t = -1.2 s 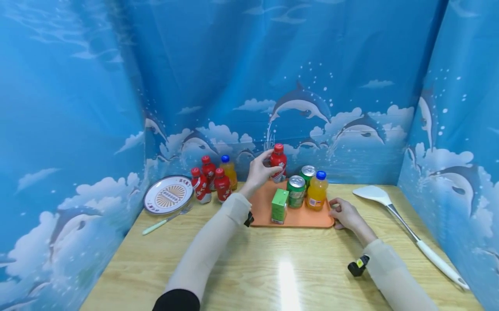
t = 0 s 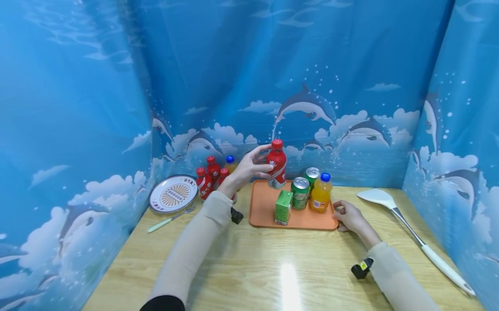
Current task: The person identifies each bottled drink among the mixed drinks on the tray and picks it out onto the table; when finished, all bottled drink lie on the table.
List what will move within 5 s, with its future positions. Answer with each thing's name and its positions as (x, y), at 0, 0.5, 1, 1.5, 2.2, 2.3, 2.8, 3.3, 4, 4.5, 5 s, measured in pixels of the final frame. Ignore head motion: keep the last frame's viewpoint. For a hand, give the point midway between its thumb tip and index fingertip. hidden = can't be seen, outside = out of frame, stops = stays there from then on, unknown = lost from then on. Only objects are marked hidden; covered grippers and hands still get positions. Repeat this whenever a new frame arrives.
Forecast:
red drink bottle: (277, 164) (268, 170) (242, 181) (216, 190) (204, 200) stops
left hand: (272, 155) (264, 162) (239, 173) (215, 185) (202, 193) (201, 194) (200, 196) (189, 182) (282, 172) (320, 180) (323, 184)

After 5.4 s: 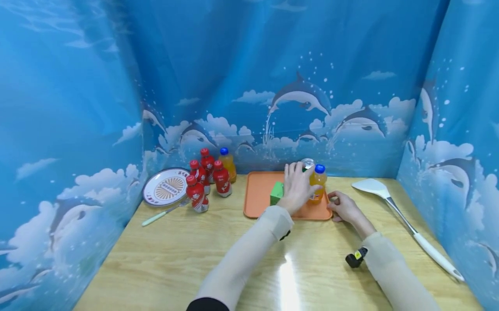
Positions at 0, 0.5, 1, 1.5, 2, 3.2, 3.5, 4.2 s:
orange juice bottle with blue cap: (317, 184) (320, 184) (319, 180) (320, 178) (320, 176) (300, 171) (271, 164) (228, 184)
left hand: (319, 176) (323, 177) (323, 169) (323, 165) (321, 165) (295, 157) (267, 151) (225, 173)

